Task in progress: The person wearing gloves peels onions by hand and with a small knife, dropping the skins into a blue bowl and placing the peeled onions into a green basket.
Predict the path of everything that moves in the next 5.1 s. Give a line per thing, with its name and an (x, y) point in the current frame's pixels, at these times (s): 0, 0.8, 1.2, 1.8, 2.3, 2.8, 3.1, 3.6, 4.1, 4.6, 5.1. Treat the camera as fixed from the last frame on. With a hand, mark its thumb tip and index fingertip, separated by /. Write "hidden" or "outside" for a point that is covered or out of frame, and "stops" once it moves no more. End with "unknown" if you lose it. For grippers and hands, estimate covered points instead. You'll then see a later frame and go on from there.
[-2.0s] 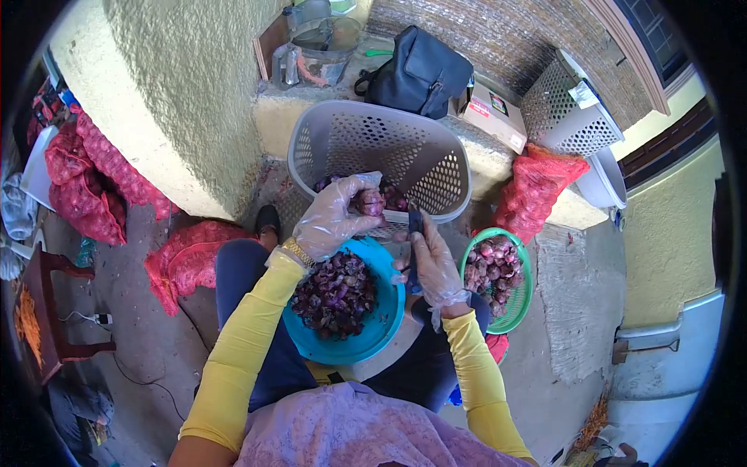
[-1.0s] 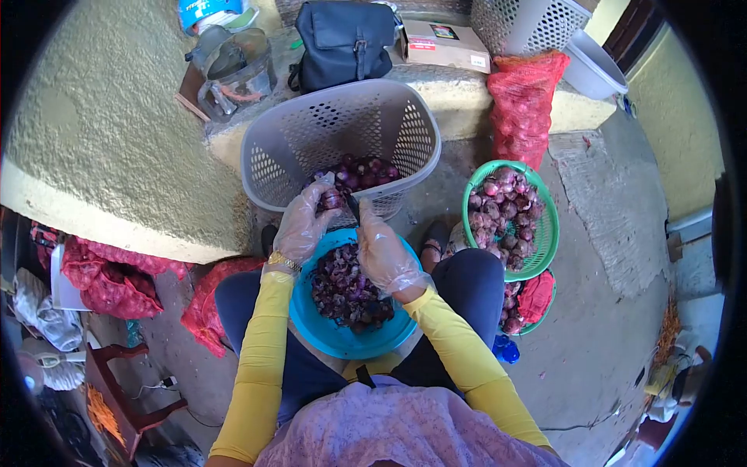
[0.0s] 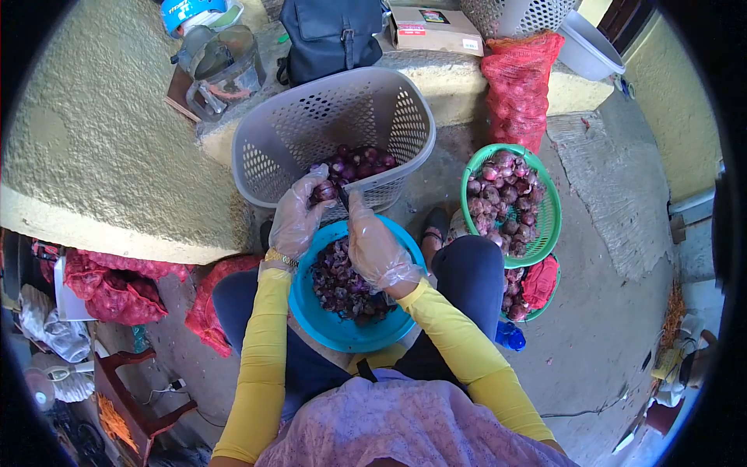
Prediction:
red onion: (324, 191) (324, 193) (311, 196) (277, 149) (267, 166) (283, 154) (274, 161) (298, 183) (304, 187) (307, 189) (305, 180)
small blue-handled knife: (343, 198) (343, 204) (353, 209) (333, 115) (310, 139) (329, 139) (325, 139) (327, 168) (327, 172) (330, 177) (334, 173)
left hand: (330, 204)/(324, 178) (331, 201)/(323, 180) (320, 206)/(313, 180) (247, 145)/(278, 131) (240, 149)/(269, 144) (256, 152)/(278, 134) (245, 152)/(286, 136) (267, 151)/(316, 159) (278, 151)/(321, 162) (292, 156)/(321, 158) (279, 148)/(314, 147)
right hand: (343, 215)/(343, 209) (349, 247)/(353, 198) (368, 246)/(368, 205) (343, 125)/(334, 144) (318, 150)/(312, 160) (331, 147)/(320, 144) (323, 155)/(319, 154) (305, 201)/(332, 168) (304, 201)/(331, 172) (306, 200)/(338, 176) (313, 193)/(334, 176)

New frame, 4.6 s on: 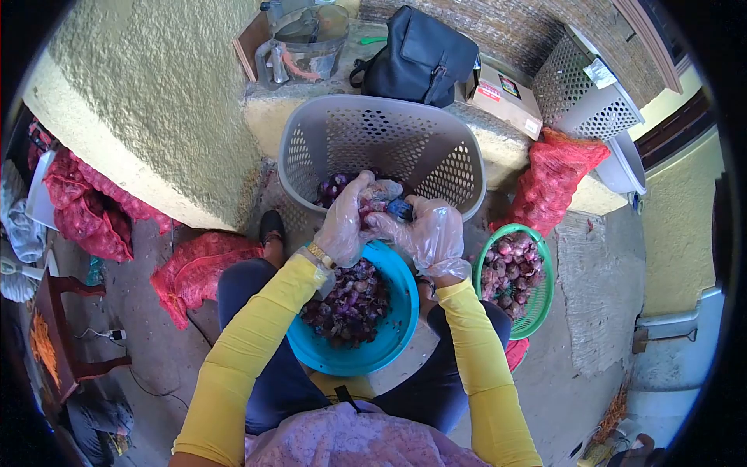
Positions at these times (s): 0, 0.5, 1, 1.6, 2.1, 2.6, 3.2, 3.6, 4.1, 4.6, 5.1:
red onion: (370, 210) (376, 202) (366, 194) (365, 199) (368, 203) (361, 200) (367, 196) (372, 200) (361, 196) (367, 193) (359, 189)
left hand: (371, 171)/(395, 186) (364, 158)/(398, 173) (334, 161)/(379, 158) (343, 171)/(381, 175) (353, 166)/(381, 188) (348, 168)/(380, 175) (325, 166)/(380, 169) (343, 157)/(391, 179) (316, 171)/(371, 174) (328, 169)/(387, 175) (321, 168)/(377, 165)
right hand: (370, 223)/(402, 209) (381, 219)/(399, 207) (367, 209)/(384, 220) (365, 216)/(385, 211) (368, 227)/(395, 205) (358, 219)/(386, 222) (366, 215)/(391, 217) (372, 216)/(394, 218) (366, 204)/(371, 227) (364, 212)/(380, 227) (370, 201)/(370, 233)

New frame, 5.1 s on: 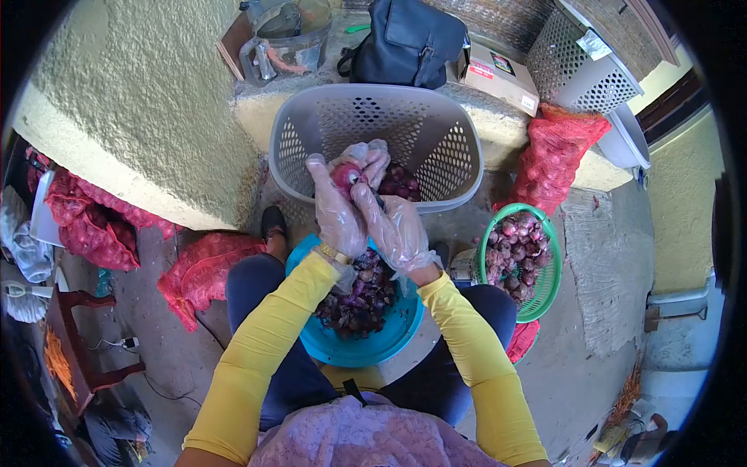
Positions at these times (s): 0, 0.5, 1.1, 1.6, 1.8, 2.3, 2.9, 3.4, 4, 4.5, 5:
red onion: (347, 177) (329, 183) (348, 184) (351, 187) (351, 187) (351, 186) (351, 188) (352, 188) (354, 188) (361, 182) (355, 179)
small blue-handled knife: (377, 200) (389, 246) (388, 190) (389, 197) (389, 198) (387, 198) (384, 203) (388, 200) (384, 200) (389, 200) (391, 190)
left hand: (306, 160)/(364, 152) (300, 151)/(334, 163) (330, 152)/(367, 161) (334, 154)/(371, 165) (336, 154)/(373, 166) (331, 153)/(375, 164) (329, 153)/(373, 163) (325, 155)/(371, 165) (325, 156)/(372, 165) (334, 158)/(372, 165) (331, 152)/(363, 160)
right hand: (358, 189)/(363, 221) (369, 270)/(391, 245) (381, 204)/(380, 187) (364, 211)/(381, 196) (363, 212)/(382, 198) (360, 211)/(383, 198) (359, 213)/(379, 202) (358, 217)/(381, 197) (357, 215)/(379, 200) (364, 208)/(386, 201) (376, 202)/(387, 178)

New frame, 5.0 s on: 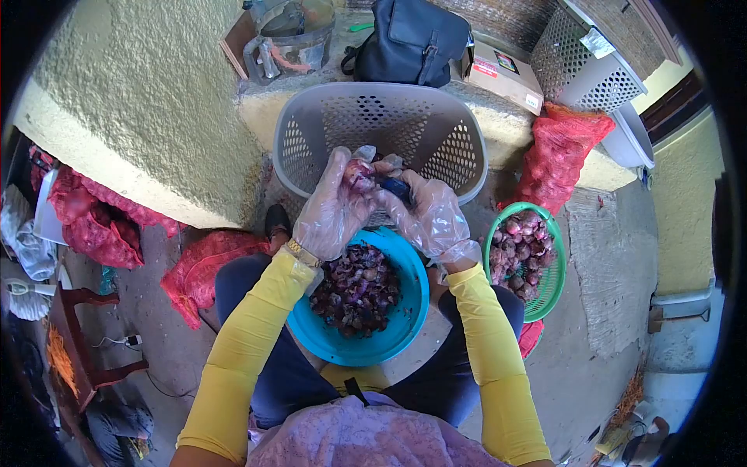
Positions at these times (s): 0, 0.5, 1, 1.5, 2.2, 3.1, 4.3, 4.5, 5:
red onion: (358, 176) (352, 182) (365, 187) (368, 187) (359, 182) (372, 205) (369, 202) (369, 205) (360, 192)
small blue-handled knife: (394, 187) (397, 190) (401, 193) (399, 198) (391, 224) (401, 199) (395, 209) (400, 203) (385, 231)
left hand: (334, 149)/(367, 157) (330, 150)/(363, 163) (349, 157)/(379, 173) (352, 159)/(380, 177) (345, 152)/(374, 162) (364, 167)/(390, 185) (370, 174)/(390, 193) (369, 169)/(393, 184) (358, 158)/(379, 190)
right hand: (380, 199)/(391, 175) (382, 201)/(389, 189) (378, 204)/(390, 188) (374, 211)/(388, 191) (370, 247)/(395, 220) (376, 224)/(404, 197) (374, 226)/(400, 207) (377, 219)/(403, 203) (371, 252)/(388, 220)

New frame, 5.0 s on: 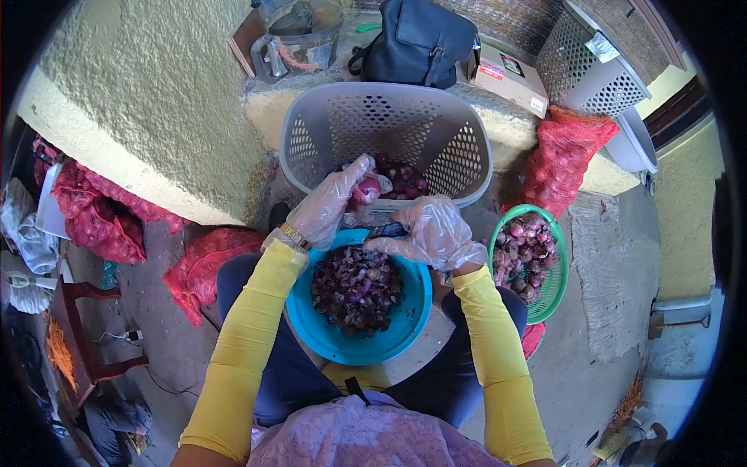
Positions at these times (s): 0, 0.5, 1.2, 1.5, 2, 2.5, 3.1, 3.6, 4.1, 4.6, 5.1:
red onion: (366, 190) (374, 206) (372, 203) (367, 197) (370, 202) (372, 206) (374, 205) (376, 207) (379, 195) stops
small blue-handled knife: (391, 230) (406, 204) (394, 218) (388, 238) (409, 202) (408, 206) (410, 205) (404, 217) (411, 204) (415, 196) (415, 197)
left hand: (366, 157)/(386, 189) (377, 171)/(398, 201) (376, 168)/(393, 197) (366, 160)/(387, 185) (369, 165)/(386, 196) (375, 168)/(394, 204) (376, 170)/(393, 198) (379, 171)/(395, 197) (366, 167)/(390, 171) (374, 169)/(399, 167) (375, 170)/(391, 163)
right hand: (377, 251)/(394, 219) (383, 228)/(410, 196) (373, 234)/(404, 218) (371, 261)/(405, 236) (385, 221)/(410, 198) (386, 221)/(410, 206) (387, 224)/(412, 200) (384, 237)/(405, 209) (386, 228)/(409, 199) (391, 212)/(421, 193) (396, 213)/(422, 190)

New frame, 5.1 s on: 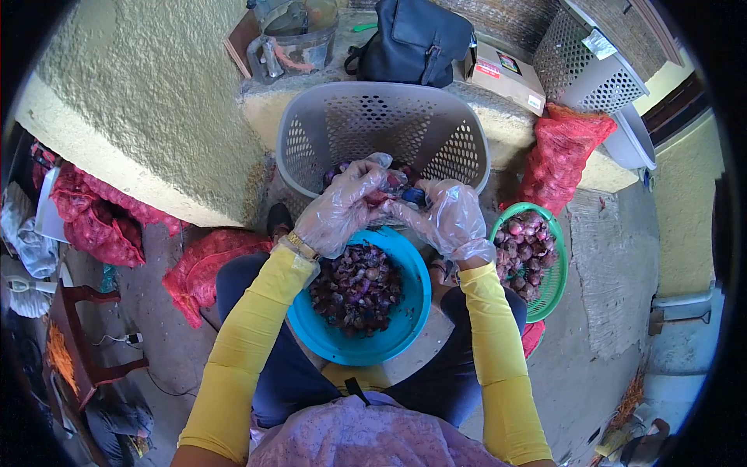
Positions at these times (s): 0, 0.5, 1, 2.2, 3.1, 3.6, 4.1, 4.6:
small blue-handled knife: (412, 196) (410, 200) (400, 217) (410, 199) (409, 203) (406, 208) (408, 200) (408, 200)
left hand: (371, 170)/(387, 163) (372, 174)/(385, 166) (365, 165)/(381, 160) (371, 167)/(395, 178) (372, 168)/(395, 181) (372, 170)/(392, 181) stops
right hand: (393, 212)/(419, 189) (391, 209)/(414, 199) (378, 234)/(400, 214) (384, 218)/(412, 198) (384, 219)/(411, 201) (385, 220)/(406, 206) (385, 220)/(411, 198) (382, 219)/(409, 198)

